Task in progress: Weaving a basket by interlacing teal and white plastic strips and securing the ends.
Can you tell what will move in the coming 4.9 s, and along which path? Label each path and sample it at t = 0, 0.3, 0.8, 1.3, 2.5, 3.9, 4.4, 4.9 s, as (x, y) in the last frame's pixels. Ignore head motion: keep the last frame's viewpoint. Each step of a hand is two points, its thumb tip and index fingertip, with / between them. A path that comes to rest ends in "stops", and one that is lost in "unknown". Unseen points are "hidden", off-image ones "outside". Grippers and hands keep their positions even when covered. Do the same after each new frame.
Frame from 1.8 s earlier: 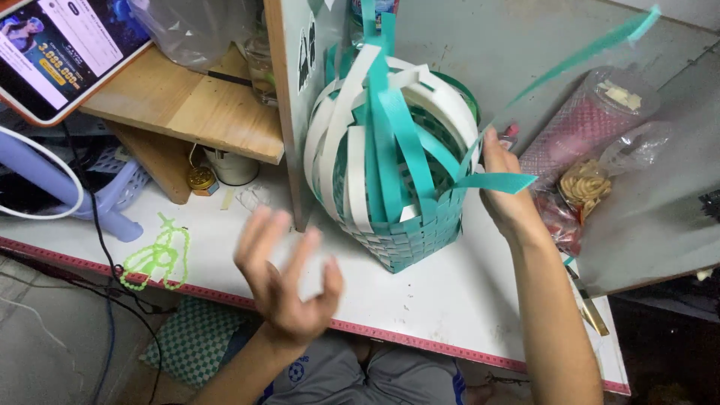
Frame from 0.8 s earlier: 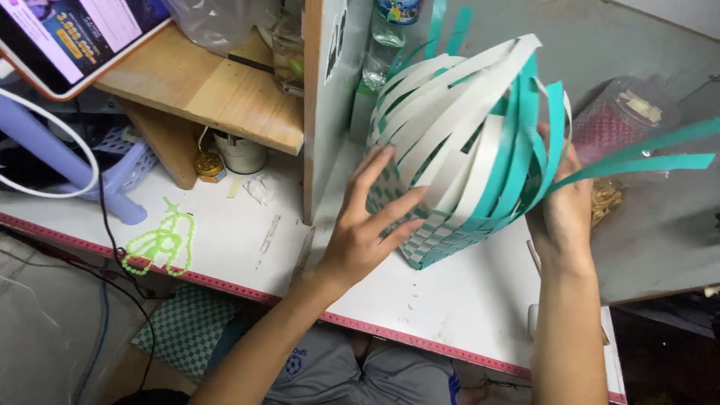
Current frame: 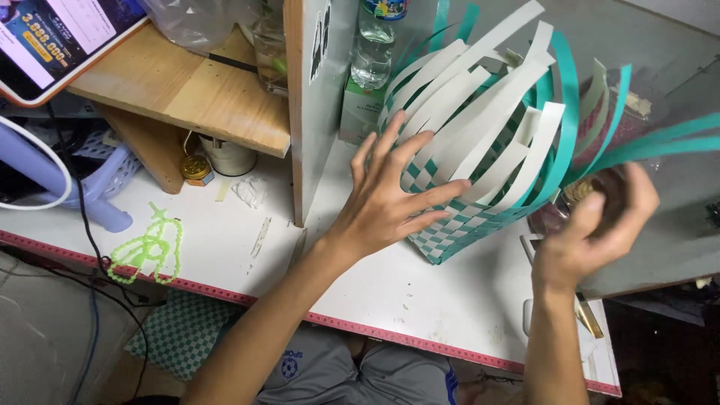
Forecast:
teal and white woven basket: (472, 163) (471, 158) (471, 158) (465, 159) (459, 157) (484, 171) (487, 173) (489, 174)
left hand: (444, 208)/(463, 187) (443, 208)/(466, 188) (444, 197)/(461, 196) (426, 190)/(453, 199) (378, 114)/(382, 115) (451, 204)/(450, 184) (454, 201)/(452, 182) (480, 202)/(463, 200)
right hand: (602, 196)/(624, 163) (544, 212)/(552, 185) (541, 227)/(553, 207) (549, 217)/(551, 194) (517, 200)/(511, 205) (491, 238)/(509, 208) (504, 213)/(501, 205) (506, 216)/(501, 200)

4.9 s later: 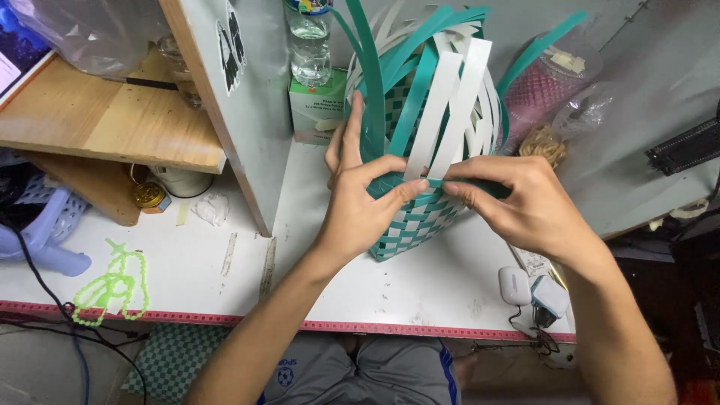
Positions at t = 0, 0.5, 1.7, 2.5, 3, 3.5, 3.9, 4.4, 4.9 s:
teal and white woven basket: (423, 155) (425, 151) (433, 152) (434, 146) (443, 150) (448, 149) (456, 149) (464, 151) (464, 155)
left hand: (423, 183)/(407, 183) (417, 179)/(391, 192) (415, 175)/(388, 190) (432, 207)/(428, 195) (447, 203)/(431, 204) (449, 207)/(435, 213) (441, 198)/(445, 191) (444, 205)/(430, 213) (447, 207)/(440, 173)
right hand: (446, 193)/(441, 178) (463, 195)/(461, 171) (451, 189)/(462, 205) (455, 191)/(465, 211) (450, 190)/(465, 217) (439, 191)/(460, 212) (465, 173)/(485, 200) (459, 178)/(467, 190) (463, 175)/(460, 187)

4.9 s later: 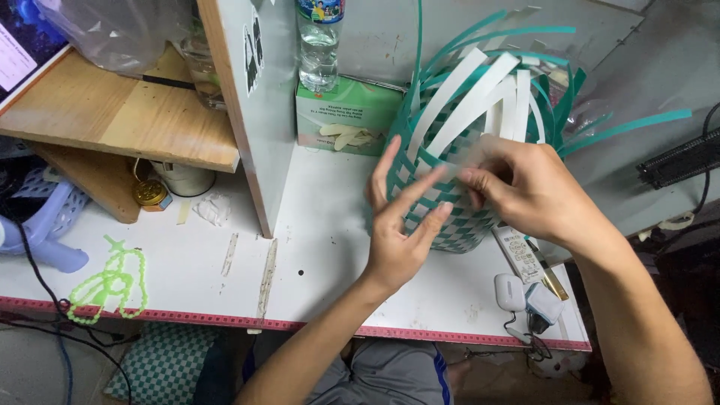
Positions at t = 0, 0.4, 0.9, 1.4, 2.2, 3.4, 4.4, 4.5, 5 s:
teal and white woven basket: (464, 155) (468, 152) (469, 151) (472, 152) (461, 140) (456, 134) (451, 133) (451, 133) (445, 132)
left hand: (446, 204)/(441, 171) (437, 165)/(425, 158) (457, 170)/(442, 160) (451, 159)/(435, 163) (432, 147)/(419, 152) (445, 154)/(427, 154) (430, 150)/(416, 146) (430, 150)/(416, 144) (422, 140)/(408, 137)
right hand: (462, 175)/(459, 185) (455, 179)/(468, 201) (501, 175)/(481, 160) (466, 191)/(468, 185) (451, 177)/(458, 154) (445, 156)/(444, 163) (467, 168)/(474, 141) (470, 163)/(473, 140) (462, 146)/(466, 146)

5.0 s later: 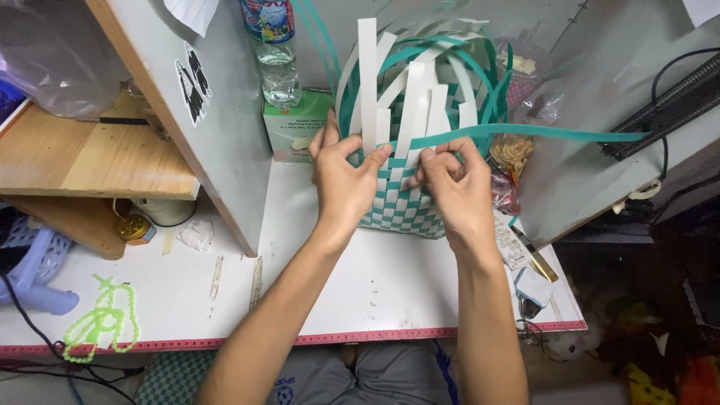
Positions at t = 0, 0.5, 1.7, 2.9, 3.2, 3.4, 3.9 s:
teal and white woven basket: (407, 137) (408, 134) (406, 136) (409, 145) (415, 147) stops
left hand: (386, 148)/(374, 146) (383, 144)/(372, 144) (376, 141)/(367, 141) (381, 165)/(357, 162) (384, 175)/(364, 161) (343, 175)/(314, 155) (434, 153)/(462, 156)
right hand: (423, 150)/(429, 149) (419, 182)/(444, 139) (442, 151)/(427, 176) (458, 161)/(449, 164) (464, 175)/(452, 177) (457, 181)/(453, 184) (471, 180)/(457, 161)

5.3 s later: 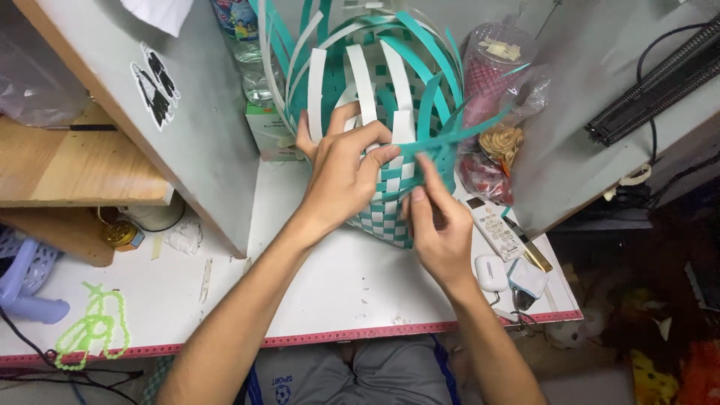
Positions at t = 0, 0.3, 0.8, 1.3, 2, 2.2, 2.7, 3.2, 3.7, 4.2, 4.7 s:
teal and white woven basket: (382, 144) (381, 146) (379, 143) (380, 145) (376, 143) (379, 142) (376, 139) (374, 141) (378, 144) (371, 154) (372, 151)
left hand: (397, 144)/(395, 156) (398, 154)/(398, 165) (397, 148)/(394, 163) (397, 151)/(398, 169) (403, 152)/(399, 166) (405, 154)/(402, 168) (400, 151)/(398, 163) (397, 157)/(394, 164) (387, 168)/(385, 169) (366, 181)/(369, 174) (358, 180)/(365, 142)
right hand: (422, 192)/(416, 156) (425, 203)/(412, 187) (420, 182)/(417, 148) (426, 163)/(423, 135) (410, 174)/(415, 144) (426, 165)/(426, 154) (422, 185)/(411, 193) (429, 187)/(423, 167) (438, 172)/(444, 155) (433, 193)/(435, 188) (445, 197)/(446, 180)

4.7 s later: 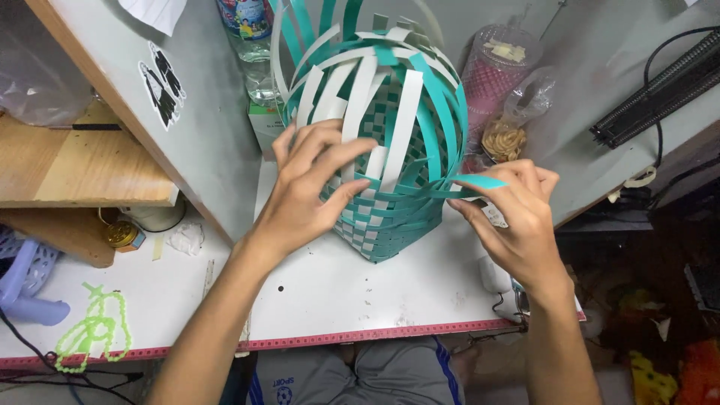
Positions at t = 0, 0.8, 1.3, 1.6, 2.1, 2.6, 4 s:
teal and white woven basket: (380, 152) (398, 154) (395, 151) (385, 151) (389, 148) (390, 147) (395, 145)
left hand: (366, 180)/(374, 143) (414, 183)/(410, 189) (400, 180)/(403, 192) (403, 183)/(403, 197) (395, 186)/(405, 190) (403, 177)/(386, 192) (415, 187)/(425, 188)
right hand: (453, 198)/(454, 181) (448, 223)/(452, 225) (412, 200)/(418, 198) (414, 207)/(420, 205) (425, 217)/(420, 196) (435, 203)/(439, 186) (417, 206)/(428, 181)

